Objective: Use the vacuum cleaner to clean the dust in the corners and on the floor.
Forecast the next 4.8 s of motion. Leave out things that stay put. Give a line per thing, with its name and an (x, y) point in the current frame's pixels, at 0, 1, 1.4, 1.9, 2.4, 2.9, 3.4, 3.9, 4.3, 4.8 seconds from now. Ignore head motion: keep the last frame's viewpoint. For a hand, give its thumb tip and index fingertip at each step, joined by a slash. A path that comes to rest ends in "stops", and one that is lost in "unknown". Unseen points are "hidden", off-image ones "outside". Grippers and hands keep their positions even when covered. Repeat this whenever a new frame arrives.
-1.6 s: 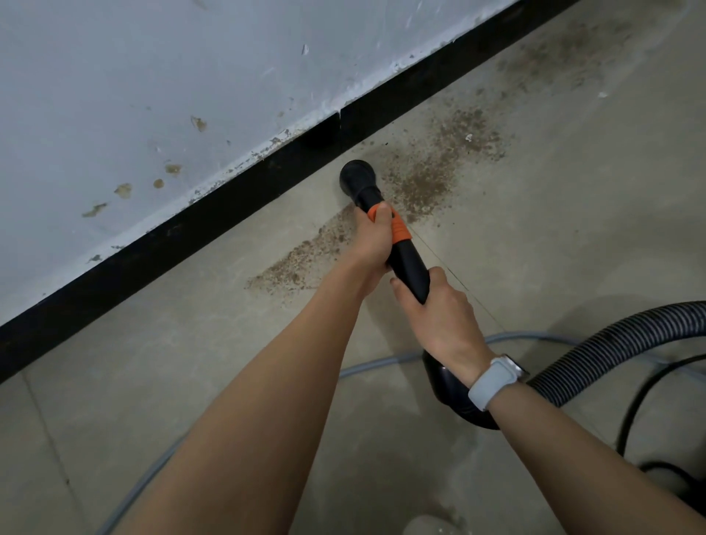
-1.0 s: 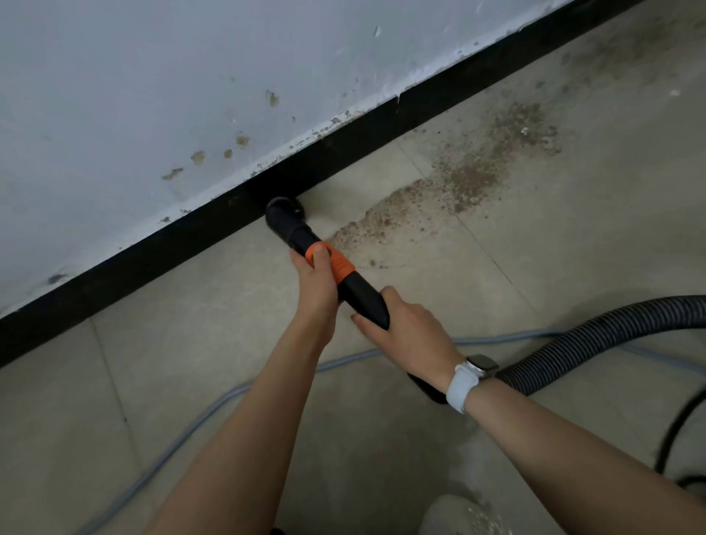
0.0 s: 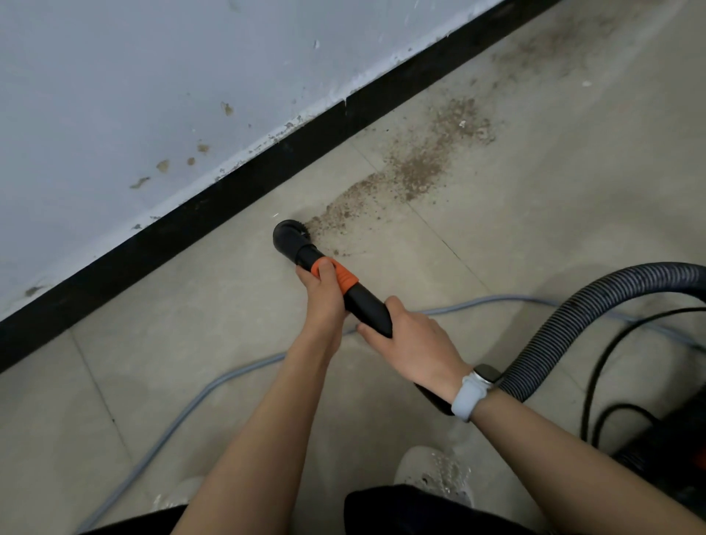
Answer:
black and orange vacuum hose handle with brush nozzle: (336, 276) (400, 214) (327, 283) (338, 306) (385, 266) (419, 229) (351, 306) (415, 274) (443, 244) (446, 285)
left hand: (325, 261)/(312, 256) (396, 196)/(409, 212) (316, 269)/(325, 279) (327, 290)/(329, 299) (376, 250)/(377, 263) (416, 213)/(426, 228) (342, 290)/(345, 301) (409, 259)/(415, 272) (440, 225)/(442, 243) (443, 266)/(445, 281)
right hand: (357, 324)/(386, 322) (405, 259)/(428, 272) (349, 332)/(375, 330) (362, 354)/(387, 349) (399, 316)/(424, 324) (421, 277)/(444, 290) (376, 355)/(402, 355) (426, 324)/(452, 330) (444, 289)/(469, 302) (452, 335)/(482, 348)

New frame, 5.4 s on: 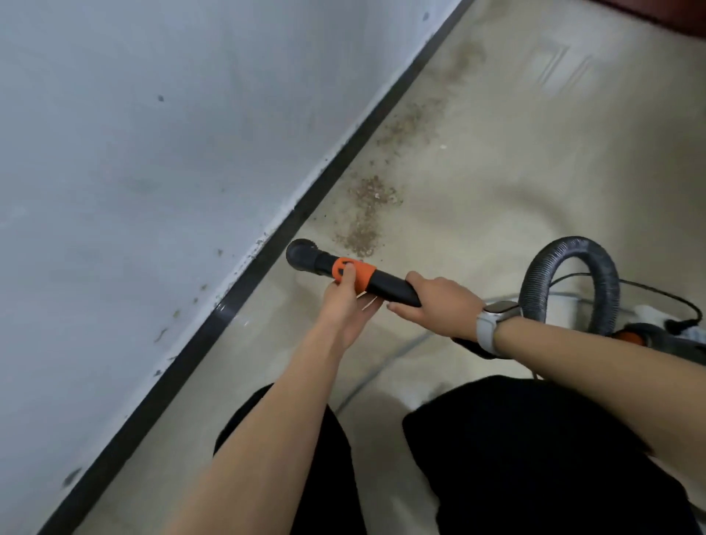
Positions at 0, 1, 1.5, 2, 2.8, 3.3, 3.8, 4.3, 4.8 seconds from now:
black and orange vacuum hose handle with brush nozzle: (354, 275) (385, 208) (404, 184) (385, 214) (365, 242) (381, 232) (409, 182) (392, 221) (387, 239)
left hand: (352, 267)/(362, 272) (383, 203)/(383, 207) (403, 175)/(400, 183) (384, 207)/(381, 213) (359, 234)/(364, 240) (361, 282)/(316, 269) (364, 282)/(317, 262) (358, 287)/(319, 263) (343, 291)/(308, 266)
right hand: (387, 303)/(407, 293) (413, 219)/(419, 212) (425, 203)/(435, 203) (410, 232)/(418, 235) (364, 247)/(356, 225) (375, 236)/(371, 217) (402, 185)/(406, 173) (386, 223)/(383, 206) (382, 245)/(375, 225)

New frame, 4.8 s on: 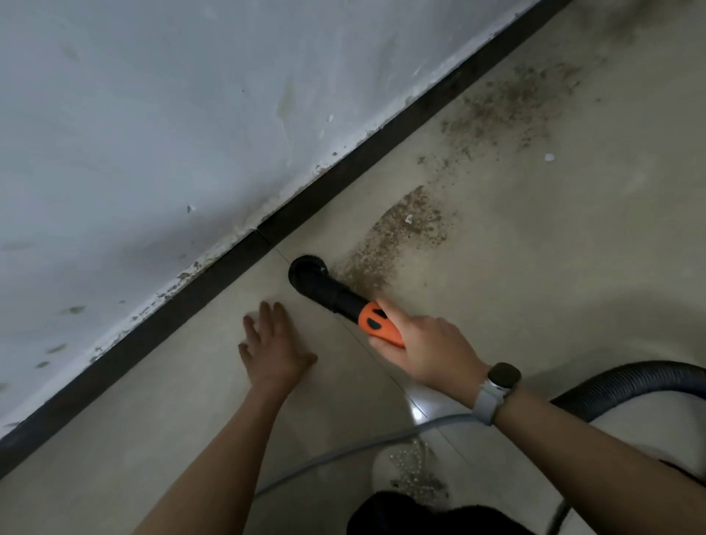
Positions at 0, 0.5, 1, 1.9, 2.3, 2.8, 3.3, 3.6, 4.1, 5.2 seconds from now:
black and orange vacuum hose handle with brush nozzle: (382, 323) (391, 354) (410, 330) (479, 238) (451, 237) (423, 322) (478, 325) (462, 347) (464, 312) (511, 311)
left hand: (310, 351)/(272, 302) (308, 364)/(268, 315) (329, 359)/(276, 310) (323, 355)/(294, 296) (326, 356)/(295, 295) (327, 358)/(291, 303) (330, 363)/(288, 311) (328, 362)/(288, 311) (326, 361)/(289, 311) (353, 358)/(307, 311)
right hand: (368, 334)/(373, 288) (375, 367)/(376, 319) (398, 337)/(402, 296) (463, 244)/(479, 218) (437, 242)/(449, 213) (411, 333)/(408, 291) (462, 337)/(461, 290) (446, 362)/(439, 313) (448, 326)/(448, 285) (493, 319)/(489, 287)

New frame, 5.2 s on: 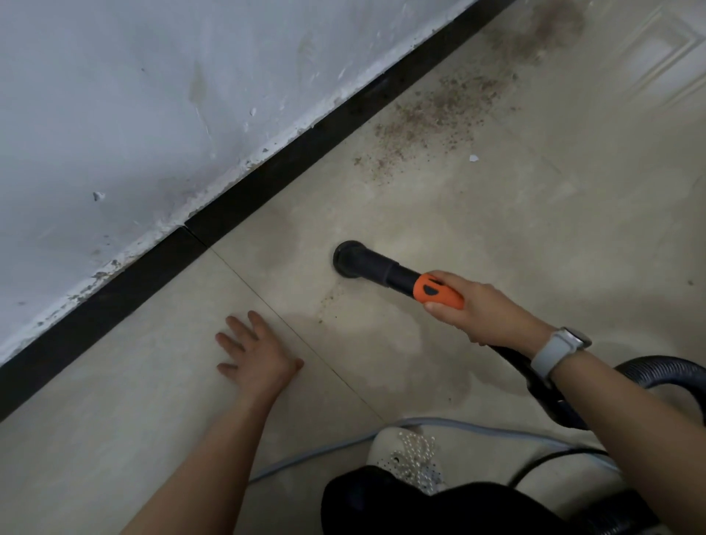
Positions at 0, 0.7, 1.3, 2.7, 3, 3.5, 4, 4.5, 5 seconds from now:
black and orange vacuum hose handle with brush nozzle: (439, 293) (405, 361) (443, 339) (521, 356) (514, 343) (526, 323) (614, 367) (574, 352) outside
left hand: (297, 356)/(247, 311) (281, 362)/(248, 311) (285, 359)/(252, 313) (361, 347)/(346, 308) (374, 345)/(356, 302) (363, 349)/(350, 308) (396, 353)/(385, 311) (391, 339)/(377, 306) (600, 110)/(598, 174)
right hand: (423, 302)/(419, 273) (392, 375)/(379, 332) (428, 351)/(417, 311) (511, 364)/(495, 330) (504, 349)/(503, 321) (509, 326)/(517, 311) (596, 372)/(602, 358) (558, 355)/(563, 336) (659, 227)/outside

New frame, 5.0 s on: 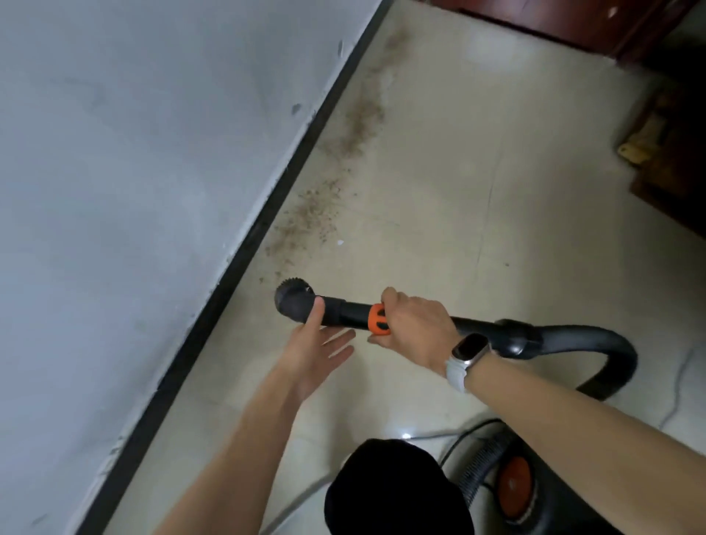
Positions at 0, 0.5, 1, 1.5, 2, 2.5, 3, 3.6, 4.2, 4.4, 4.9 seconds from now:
black and orange vacuum hose handle with brush nozzle: (386, 320) outside outside outside outside (437, 44) (379, 144) (293, 258) (319, 228) (328, 214) (342, 194)
left hand: (323, 299)/(342, 314) outside outside outside outside (411, 50)/(409, 67) (356, 150)/(355, 160) (277, 264)/(284, 258) (301, 232)/(308, 231) (310, 217)/(317, 217) (325, 192)/(329, 195)
right hand: (366, 334)/(385, 305) (656, 77)/(680, 44) outside outside outside (475, 20)/(462, 17) (408, 129)/(403, 118) (321, 253)/(317, 239) (341, 229)/(342, 220) (350, 216)/(351, 208) (362, 201)/(365, 194)

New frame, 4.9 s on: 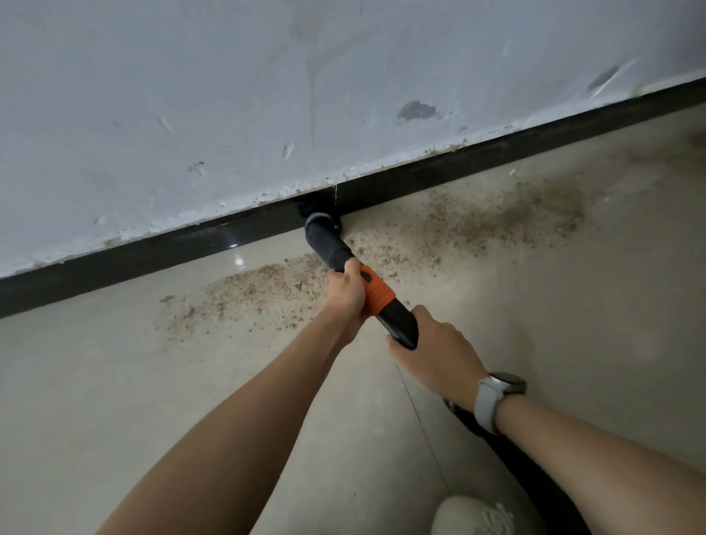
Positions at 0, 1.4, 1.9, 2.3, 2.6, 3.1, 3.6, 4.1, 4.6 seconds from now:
black and orange vacuum hose handle with brush nozzle: (374, 291) (219, 408) (222, 354) (191, 380) (190, 366) (218, 320) (129, 337) (53, 412) (123, 369)
left hand: (355, 264)/(360, 272) (186, 387)/(203, 393) (204, 331)/(217, 337) (166, 360)/(182, 367) (157, 380)/(168, 389) (137, 457)/(67, 434) (126, 469)/(30, 449) (130, 466)/(32, 451) (125, 473)/(53, 458)
right hand: (387, 333)/(404, 327) (258, 448)/(278, 432) (249, 395)/(268, 387) (222, 422)/(240, 412) (231, 398)/(249, 389) (253, 361)/(271, 352) (168, 373)/(183, 357) (108, 440)/(124, 417) (112, 396)/(114, 333)

